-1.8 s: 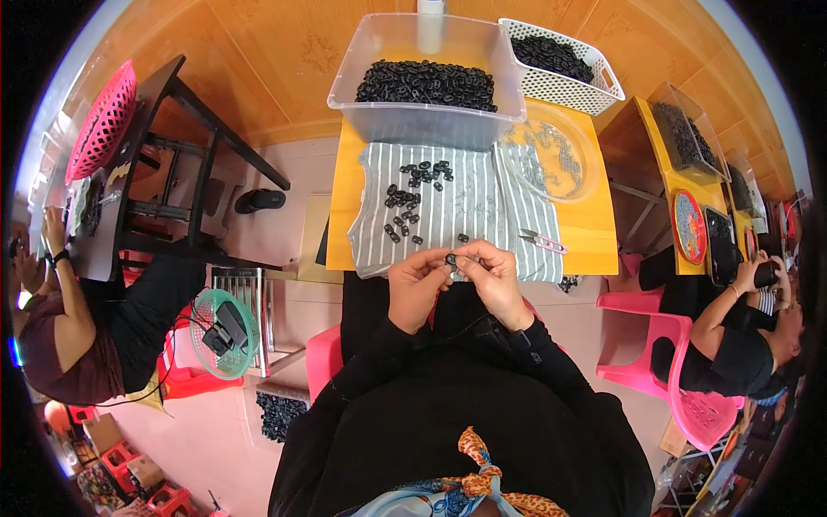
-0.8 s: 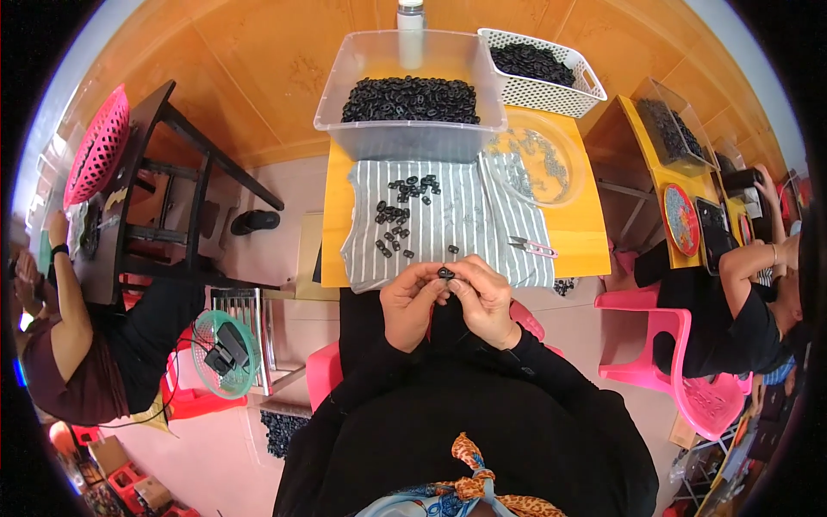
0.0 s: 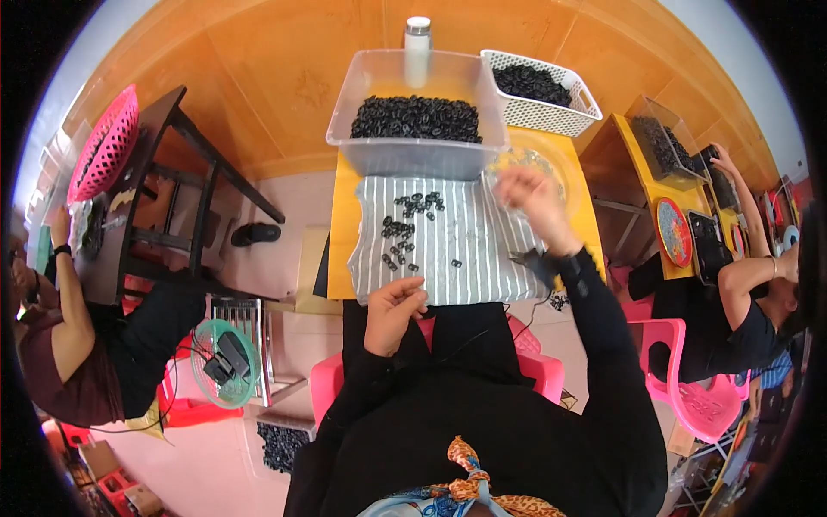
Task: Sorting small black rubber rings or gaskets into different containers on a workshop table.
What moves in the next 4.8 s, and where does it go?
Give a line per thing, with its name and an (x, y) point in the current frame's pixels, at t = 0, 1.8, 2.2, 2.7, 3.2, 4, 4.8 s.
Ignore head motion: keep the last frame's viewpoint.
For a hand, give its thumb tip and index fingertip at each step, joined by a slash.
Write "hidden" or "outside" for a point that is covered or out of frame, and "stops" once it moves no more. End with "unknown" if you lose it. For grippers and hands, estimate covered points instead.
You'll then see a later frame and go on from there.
small black buckle base: (456, 262) (439, 288) (459, 286) (449, 287) (445, 297) (395, 294) (413, 288)
left hand: (424, 295)/(424, 280) (427, 289)/(431, 283) (448, 289)/(453, 272) (444, 293)/(447, 275) (442, 296)/(447, 284) (392, 296)/(394, 286) (409, 290)/(412, 280)
right hand: (507, 189)/(499, 181) (471, 268)/(472, 267) (474, 270)/(470, 273) (457, 281)/(454, 286) (452, 289)/(452, 295) (435, 272)/(434, 269) (447, 258)/(443, 255)

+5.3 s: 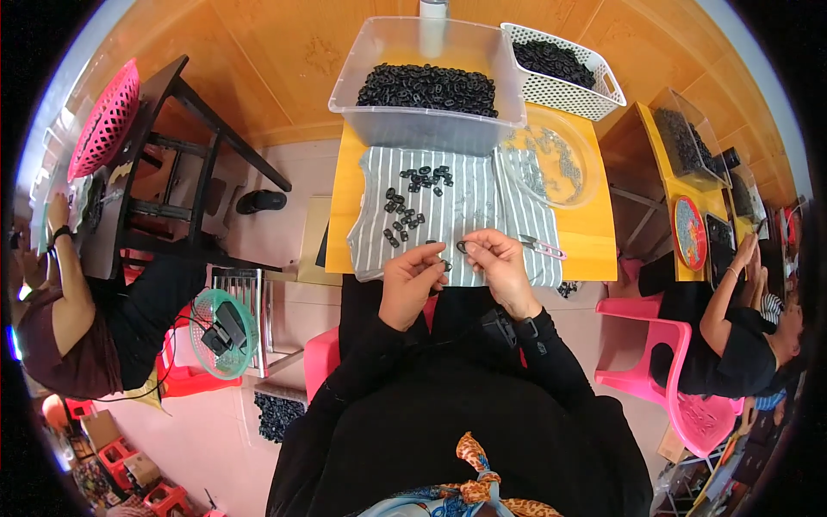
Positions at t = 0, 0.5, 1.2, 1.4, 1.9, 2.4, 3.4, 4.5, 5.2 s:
black oval ring: (461, 246) (456, 254) (471, 246) (466, 244) (459, 245) (454, 257) (448, 260) (458, 260) hidden
left hand: (442, 265)/(444, 247) (446, 269)/(451, 251) (432, 268)/(435, 252) (432, 269)/(435, 253) (436, 270)/(441, 255) (442, 271)/(445, 255) (439, 273)/(443, 254) (444, 265)/(446, 255) (416, 284)/(420, 269)
right hand: (468, 246)/(464, 244) (465, 252)/(458, 248) (477, 236)/(480, 236) (482, 242)/(483, 237) (466, 249)/(468, 240) (461, 259)/(457, 252) (453, 273)/(450, 256) (464, 277)/(464, 262) (566, 109)/(563, 97)

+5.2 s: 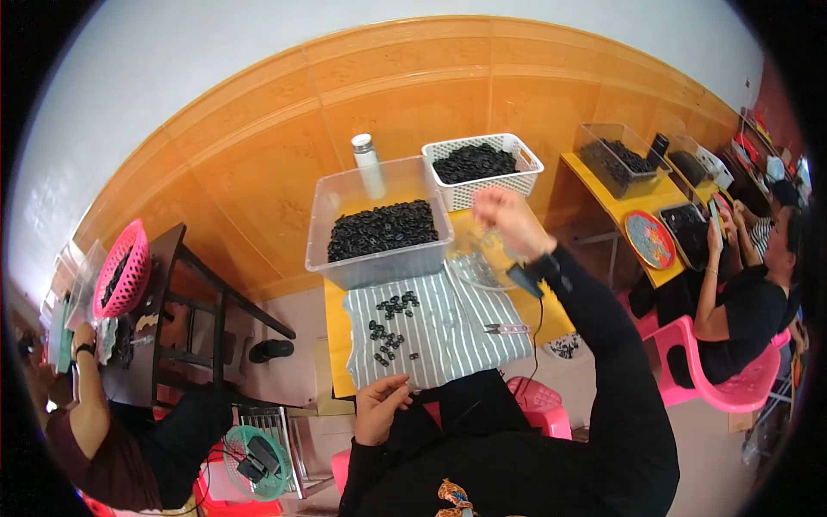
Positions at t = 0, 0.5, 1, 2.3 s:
left hand: (405, 389)/(406, 377) (400, 372)/(400, 363) (383, 373)/(382, 364) (408, 358)/(408, 350)
right hand: (478, 208)/(474, 198) (452, 332)/(447, 323) (451, 401)/(441, 390) (473, 331)/(473, 329)

